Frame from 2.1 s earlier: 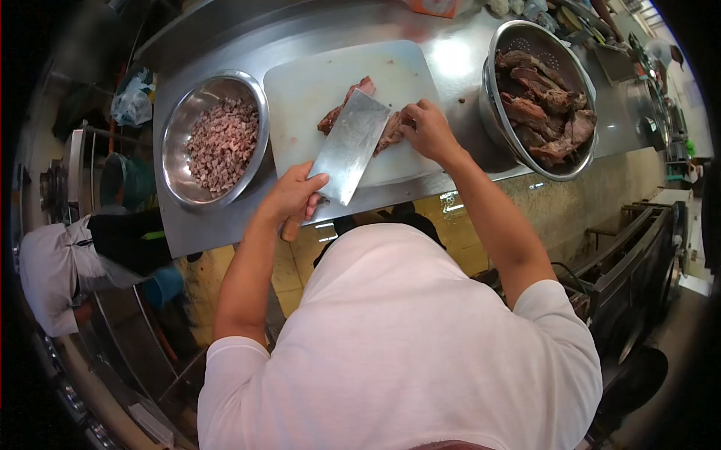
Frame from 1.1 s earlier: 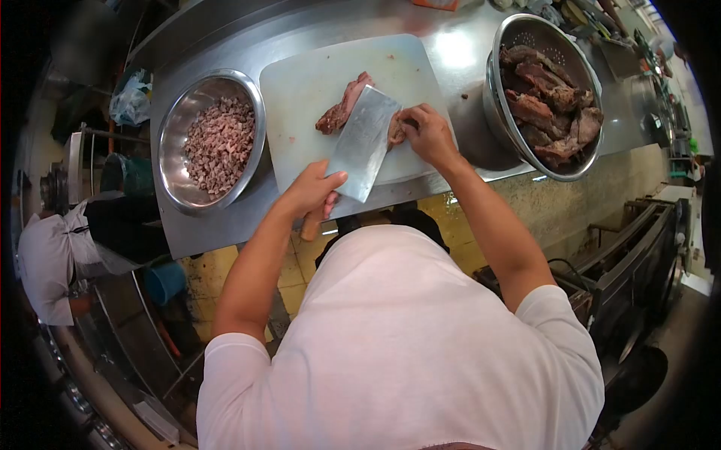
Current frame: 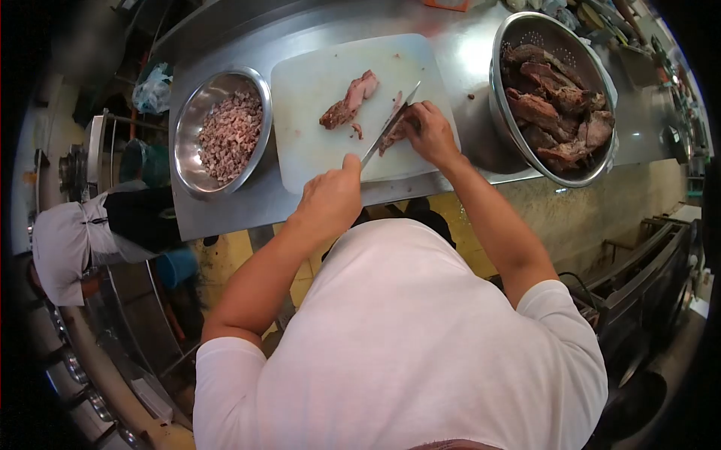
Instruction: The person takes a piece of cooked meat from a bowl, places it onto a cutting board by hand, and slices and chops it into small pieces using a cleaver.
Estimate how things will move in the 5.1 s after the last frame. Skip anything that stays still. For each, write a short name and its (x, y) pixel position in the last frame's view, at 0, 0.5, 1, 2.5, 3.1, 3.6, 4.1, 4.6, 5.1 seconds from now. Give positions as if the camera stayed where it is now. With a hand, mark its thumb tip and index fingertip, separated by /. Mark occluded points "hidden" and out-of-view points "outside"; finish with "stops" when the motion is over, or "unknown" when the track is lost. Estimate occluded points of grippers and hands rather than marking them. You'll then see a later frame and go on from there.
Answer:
steel cleaver with wooden handle: (389, 126) (397, 126) (401, 126) (402, 124) (410, 122) (409, 124) (410, 124) (307, 103) (331, 142)
dark brown piece of cooked meat: (397, 128) (396, 125) (397, 124) (398, 122) (399, 119) (398, 120) (397, 117) (405, 115) (388, 128)
left hand: (347, 187)/(346, 175) (353, 186)/(354, 174) (359, 181)/(359, 170) (364, 173)/(360, 167) (360, 173)/(361, 162) (364, 165)/(366, 154) (374, 164)/(367, 155) (300, 143)/(295, 150) (314, 176)/(307, 180)
right hand: (408, 124)/(407, 116) (411, 125)/(413, 119) (416, 124)/(416, 116) (421, 128)/(418, 123) (425, 126)/(421, 122) (423, 128)/(421, 124) (421, 130)/(420, 126) (358, 131)/(354, 125) (397, 140)/(386, 120)

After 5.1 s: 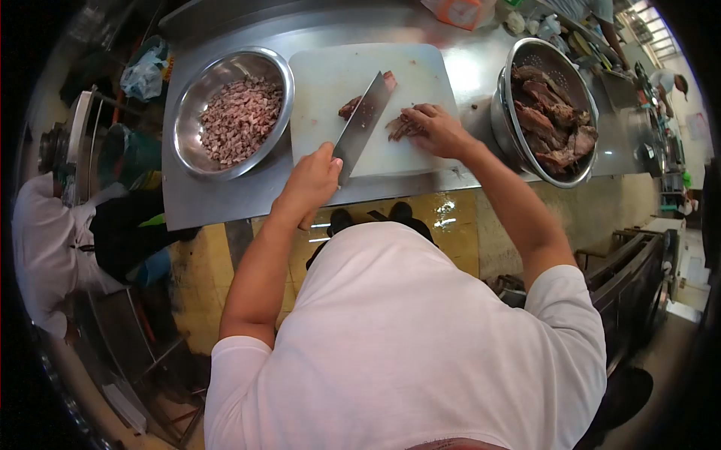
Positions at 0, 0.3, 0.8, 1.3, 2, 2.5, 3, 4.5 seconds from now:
steel cleaver with wooden handle: (359, 129) (369, 121) (376, 123) (405, 120) (410, 119) (409, 110) (419, 115) (414, 108)
left hand: (339, 161)/(329, 165) (351, 167)/(342, 164) (361, 170)/(352, 168) (378, 173)/(372, 169) (377, 166)/(375, 159) (380, 150)/(375, 146) (381, 165)/(380, 157) (389, 146)/(378, 145)
right hand: (414, 137)/(406, 117) (399, 134)/(413, 116) (403, 116)/(407, 99) (408, 138)/(404, 123) (407, 138)/(405, 124) (415, 144)/(413, 127) (414, 139)/(413, 127) (409, 144)/(418, 120)

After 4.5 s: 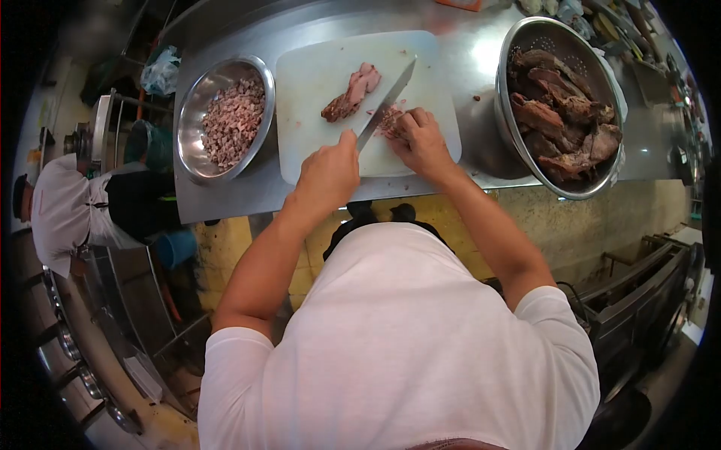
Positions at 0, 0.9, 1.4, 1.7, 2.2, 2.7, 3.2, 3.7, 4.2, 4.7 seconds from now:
steel cleaver with wooden handle: (383, 109) (404, 120) (409, 107) (411, 112) (404, 126) (406, 113) (406, 128) (417, 116) stops
left hand: (355, 153)/(344, 152) (356, 176)/(357, 166) (367, 150)/(367, 141) (367, 158)/(366, 147) (361, 178)/(363, 166) (374, 150)/(366, 143) (361, 178)/(361, 168) (371, 166)/(371, 155) (366, 167)/(366, 156) (370, 162)/(369, 152)
right hand: (391, 144)/(400, 118) (399, 142)/(400, 132) (399, 143)/(402, 132) (402, 138)/(402, 130) (403, 141)/(407, 133) (412, 154)/(411, 129) (407, 139)/(406, 131) (411, 139)/(411, 132) stops

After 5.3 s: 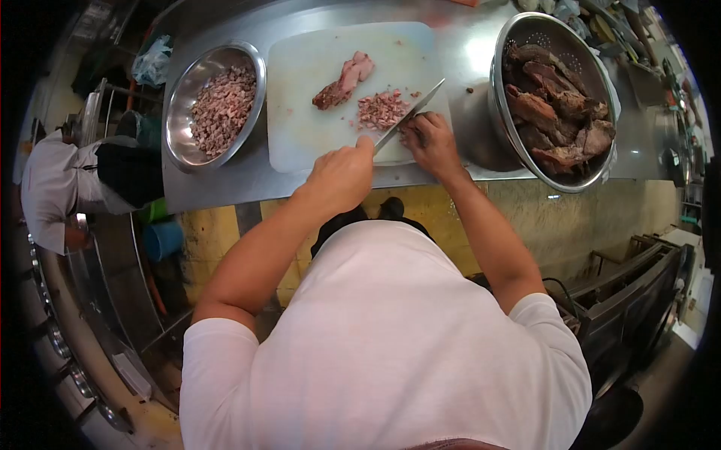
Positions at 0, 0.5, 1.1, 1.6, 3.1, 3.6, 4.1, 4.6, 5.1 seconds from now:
steel cleaver with wooden handle: (407, 118) (401, 107) (408, 109) (409, 113) (407, 116) (389, 104) (408, 116) (412, 114) (409, 119)
left hand: (362, 164)/(362, 151) (364, 150)/(358, 143) (362, 158)/(362, 147) (366, 163)/(364, 156) (372, 166)/(364, 163) (361, 149)/(349, 147) (369, 164)/(363, 160) (376, 157)/(368, 152) (378, 159)/(368, 156)

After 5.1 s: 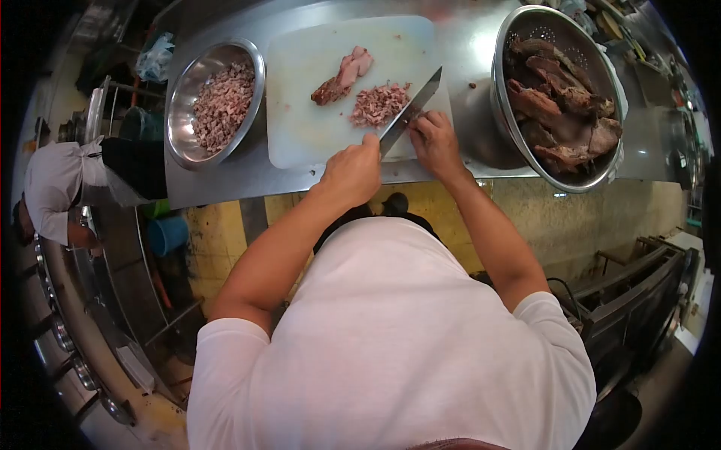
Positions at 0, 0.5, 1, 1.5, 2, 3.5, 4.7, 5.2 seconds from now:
steel cleaver with wooden handle: (408, 115) (411, 119) (418, 107) (398, 125) (343, 118) (175, 130) (296, 97) (328, 105)
dark brown piece of cooked meat: (381, 106) (384, 107) (382, 105) (378, 105) (382, 108) (207, 98) hidden hidden
pink and brown strip of cooked meat: (342, 78) (342, 78) (342, 78) (342, 78) (342, 78) (342, 78) (355, 107) (351, 110)
left hand: (376, 155)/(366, 152) (373, 166)/(363, 162) (388, 139)/(377, 138) (369, 160)/(357, 159) (322, 157)/(315, 161) (187, 163)/(190, 164) (278, 139)/(271, 144) (291, 147)/(281, 144)
right hand: (413, 132)/(412, 125) (420, 130)/(419, 122) (422, 132)/(420, 126) (422, 130)/(424, 109) (373, 140)/(407, 80) (215, 97)/(210, 86) (383, 117)/(370, 105) (378, 108)/(375, 97)

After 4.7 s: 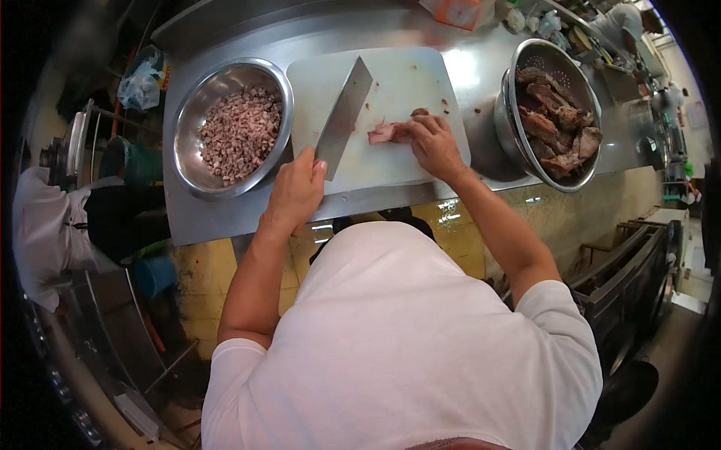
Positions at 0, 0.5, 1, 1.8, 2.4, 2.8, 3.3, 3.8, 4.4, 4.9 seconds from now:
steel cleaver with wooden handle: (341, 121) (380, 131) (409, 114) (404, 127) (413, 125) (418, 124) (387, 116) (388, 148) (407, 142) (412, 145)
pink and brown strip of cooked meat: (394, 133) (394, 136) (399, 135) (408, 131) (416, 129) (423, 123) stops
small dark meat scrap: (419, 114) (419, 110) (450, 92) (450, 92) (450, 92) (450, 92) (450, 92) (426, 141) (430, 139) (432, 140)
left hand: (324, 164)/(314, 170) (344, 172)/(333, 169) (365, 147)/(365, 141) (357, 167)/(356, 159) (369, 164)/(363, 157) (376, 159)/(373, 152) (363, 149)/(349, 148) (361, 179)/(348, 178) (363, 183)/(356, 174) (366, 178)/(359, 172)
right hand: (414, 142)/(402, 132) (408, 133)/(405, 124) (408, 134)/(407, 127) (412, 134)/(413, 127) (423, 134)/(423, 128) (425, 136)/(424, 130) (444, 93)/(441, 86) (430, 143)/(422, 139) (432, 142)/(429, 138) (432, 143)/(430, 140)

